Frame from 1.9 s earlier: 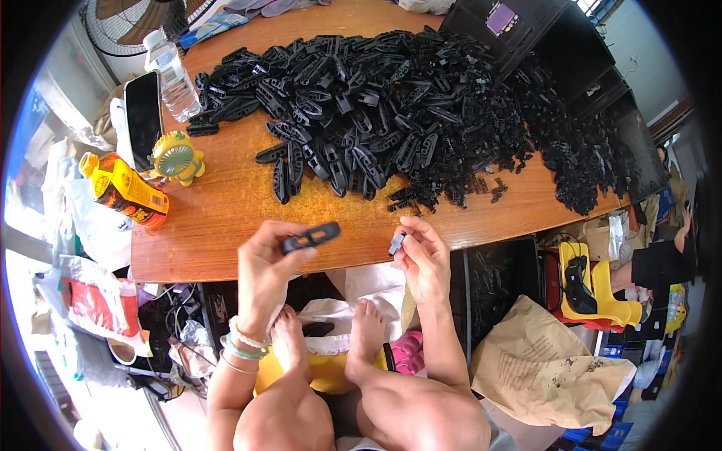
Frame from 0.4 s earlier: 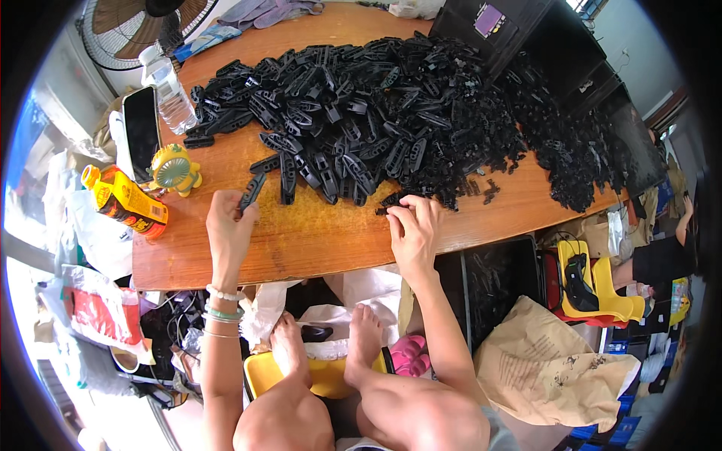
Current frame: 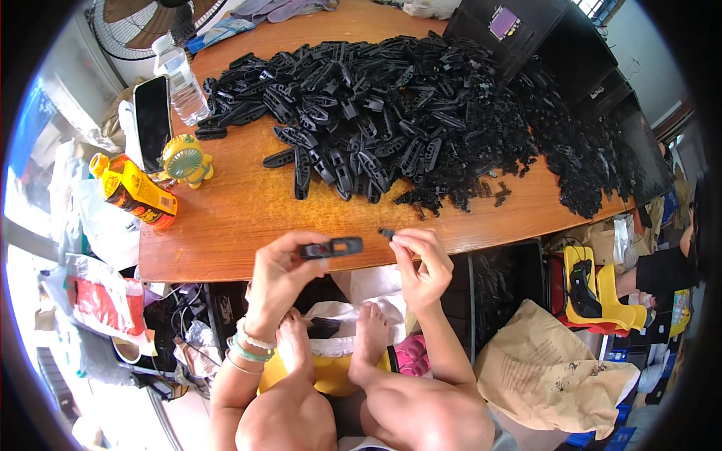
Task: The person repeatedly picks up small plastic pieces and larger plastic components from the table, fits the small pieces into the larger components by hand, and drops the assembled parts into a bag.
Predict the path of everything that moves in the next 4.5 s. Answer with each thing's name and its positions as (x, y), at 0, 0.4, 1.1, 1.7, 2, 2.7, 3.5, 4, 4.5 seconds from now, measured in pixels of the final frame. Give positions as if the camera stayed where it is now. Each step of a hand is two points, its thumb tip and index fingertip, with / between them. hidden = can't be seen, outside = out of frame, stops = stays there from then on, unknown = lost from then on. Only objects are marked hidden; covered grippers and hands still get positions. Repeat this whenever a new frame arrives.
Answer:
black oblong plastic housing: (332, 248) (357, 258) (348, 279) (353, 284) hidden hidden hidden hidden hidden
small black plastic insert: (387, 233) (365, 254) (355, 276) hidden hidden hidden hidden hidden hidden
black oblong plastic housing: (301, 173) (301, 173) (301, 173) (301, 173) (305, 175) (349, 260) (352, 293) hidden hidden
black oblong plastic housing: hidden hidden hidden hidden hidden (302, 179) (302, 179) (289, 184) (326, 244)
left hand: (323, 267)/(322, 239) (347, 280)/(346, 258) (357, 288)/(337, 269) (347, 282)/(331, 264) (315, 177)/(301, 156) (349, 269)/(346, 248) (337, 261)/(329, 237) (286, 192)/(284, 172) (320, 254)/(313, 239)
right hand: (394, 244)/(397, 240) (373, 264)/(371, 253) (368, 279)/(366, 271) (364, 296)/(362, 272) (392, 250)/(395, 238) (376, 263)/(372, 247) (367, 292)/(361, 278) (397, 216)/(393, 201) (384, 230)/(393, 228)

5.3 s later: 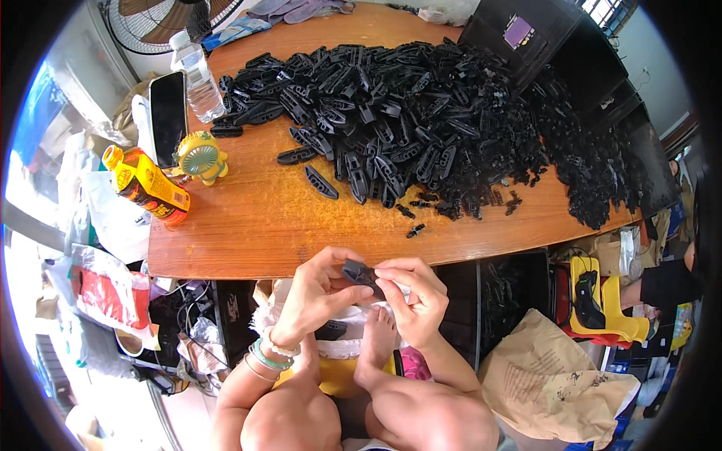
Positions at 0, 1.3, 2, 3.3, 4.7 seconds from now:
black oblong plastic housing: (322, 182) (320, 186) (372, 263) (374, 271) hidden
small black plastic insert: hidden hidden (400, 261) (376, 272) hidden
black oblong plastic housing: (357, 178) (357, 178) (357, 178) (357, 178) (368, 261)
small black plastic insert: hidden (404, 211) (404, 211) (404, 211) (384, 257)
left hand: (364, 289)/(357, 257) (305, 191)/(314, 171) (364, 280)/(360, 257) (367, 274)/(356, 263) (369, 269)/(360, 250)
right hand: (380, 281)/(380, 272) (409, 243)/(407, 232) (407, 265)/(405, 253) (383, 277)/(381, 264) (390, 257)/(389, 249)

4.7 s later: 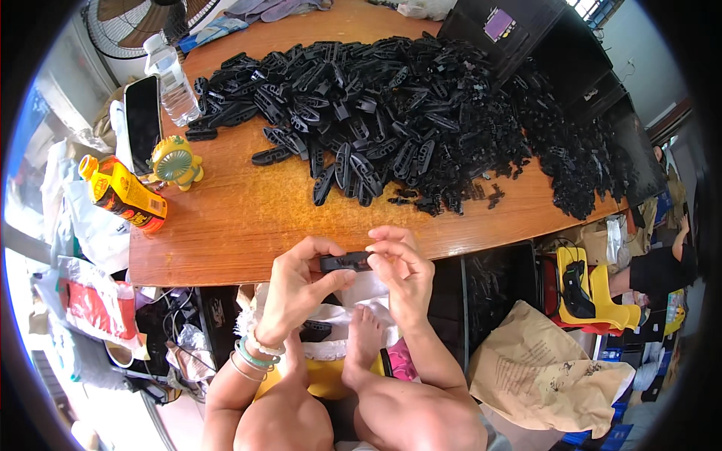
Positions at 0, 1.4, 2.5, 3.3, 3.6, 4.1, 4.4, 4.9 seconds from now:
black oblong plastic housing: (324, 185) (322, 182) (343, 250) (333, 264) (329, 307) hidden hidden hidden
small black plastic insert: hidden hidden (355, 241) (341, 262) hidden hidden hidden hidden
black oblong plastic housing: (367, 173) (367, 173) (367, 173) (367, 173) (367, 173) (370, 192) (346, 221) (354, 242)
small black plastic insert: hidden hidden (390, 203) (390, 203) (390, 203) (389, 213) (389, 219) (367, 247)
left hand: (348, 271)/(338, 251) (322, 190)/(306, 194) (348, 266)/(328, 251) (333, 268)/(320, 256) (329, 239)/(327, 219) (348, 196)/(358, 180) (337, 235)/(335, 215) (357, 264)/(346, 241)
right hand: (369, 257)/(368, 249) (369, 266)/(367, 256) (371, 247)/(364, 236) (348, 271)/(347, 251) (347, 303)/(342, 293) (390, 206)/(390, 197) (395, 217)/(395, 205) (372, 254)/(371, 238)

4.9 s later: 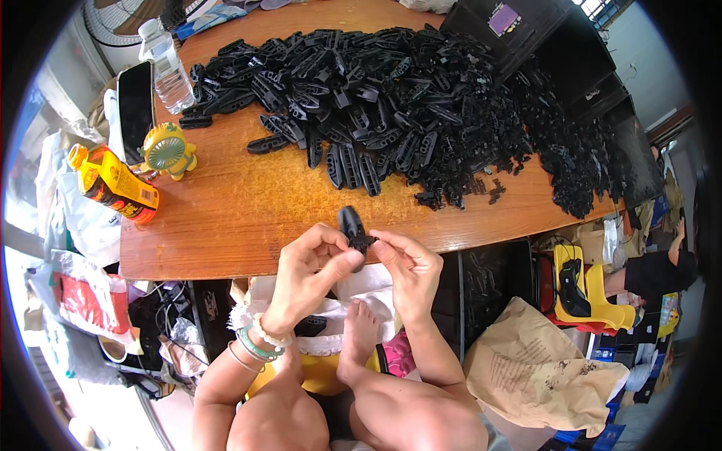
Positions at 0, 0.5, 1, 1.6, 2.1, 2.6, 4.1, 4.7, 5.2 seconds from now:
black oblong plastic housing: (353, 235) (344, 250) (357, 256) hidden hidden hidden hidden hidden hidden
black oblong plastic housing: (335, 166) (335, 166) (335, 166) (325, 169) (349, 207) (357, 206) (352, 304) hidden hidden
small black plastic insert: hidden hidden hidden (423, 196) (409, 201) (394, 222) hidden hidden hidden
black oblong plastic housing: (351, 166) (351, 166) (351, 166) (351, 166) (351, 166) (351, 166) (351, 166) (328, 197) (351, 238)
small black plastic insert: hidden hidden hidden hidden hidden (416, 210) (416, 210) (415, 207) (366, 236)
left hand: (356, 258)/(344, 233) (354, 259)/(340, 241) (355, 263)/(349, 249) (319, 173)/(304, 181) (333, 222)/(328, 225) (343, 212)/(338, 212) (338, 193)/(345, 169) (327, 210)/(329, 186) (351, 247)/(342, 228)
right hand: (371, 247)/(371, 231) (367, 254)/(372, 240) (369, 266)/(370, 245) (432, 204)/(432, 190) (411, 209)/(421, 206) (406, 228)/(405, 221) (360, 305)/(356, 292) (420, 210)/(423, 204) (376, 245)/(376, 234)

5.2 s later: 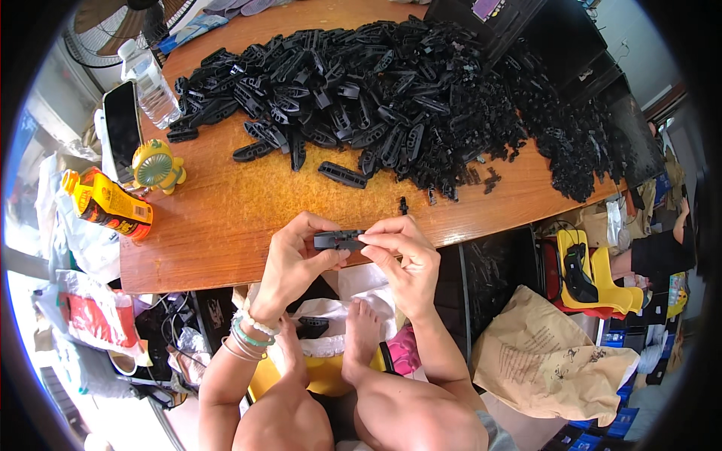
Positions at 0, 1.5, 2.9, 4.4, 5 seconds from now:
black oblong plastic housing: (342, 175) (329, 223) (343, 267) hidden hidden
small black plastic insert: (403, 205) (398, 219) hidden hidden hidden
left hand: (341, 249)/(331, 231) (332, 230)/(327, 213) (346, 261)/(338, 236) (314, 203)/(307, 139) (313, 210)/(318, 150)
right hand: (365, 246)/(364, 234) (395, 202)/(394, 192) (362, 275)/(360, 255) (276, 26)/(281, 33) (268, 69)/(273, 70)

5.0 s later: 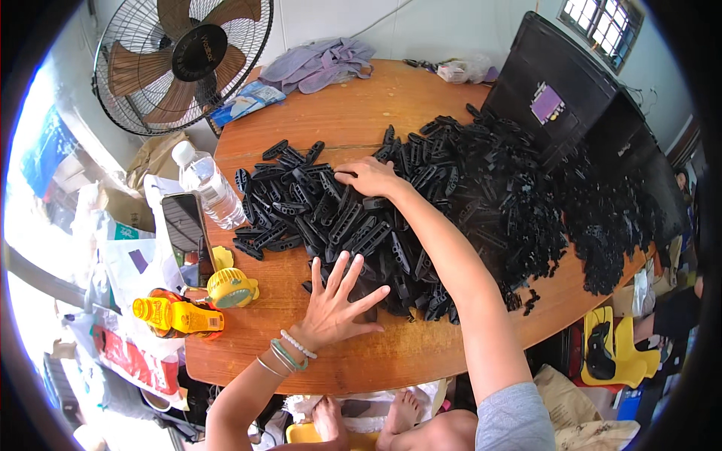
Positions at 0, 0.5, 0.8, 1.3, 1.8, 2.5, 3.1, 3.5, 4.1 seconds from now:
black oblong plastic housing: hidden hidden hidden hidden (401, 366) (401, 392) (472, 370) (402, 385) (390, 398)
small black plastic insert: hidden hidden hidden hidden hidden (410, 385) hidden hidden (404, 400)
left hand: (377, 330)/(389, 288) (388, 349)/(412, 323) (407, 342)/(423, 307) (418, 299)/(426, 287) (395, 378)/(393, 358) (404, 397)/(399, 368) (482, 384)/(489, 373) (436, 389)/(441, 379) (386, 403)/(382, 388)
right hand: (334, 175)/(337, 170) (334, 194)/(331, 193) (418, 183)/(411, 179) (464, 241)/(463, 230) (461, 338)/(463, 329) (423, 386)/(420, 378) (498, 401)/(503, 391) (430, 404)/(429, 395) (412, 404)/(412, 398)

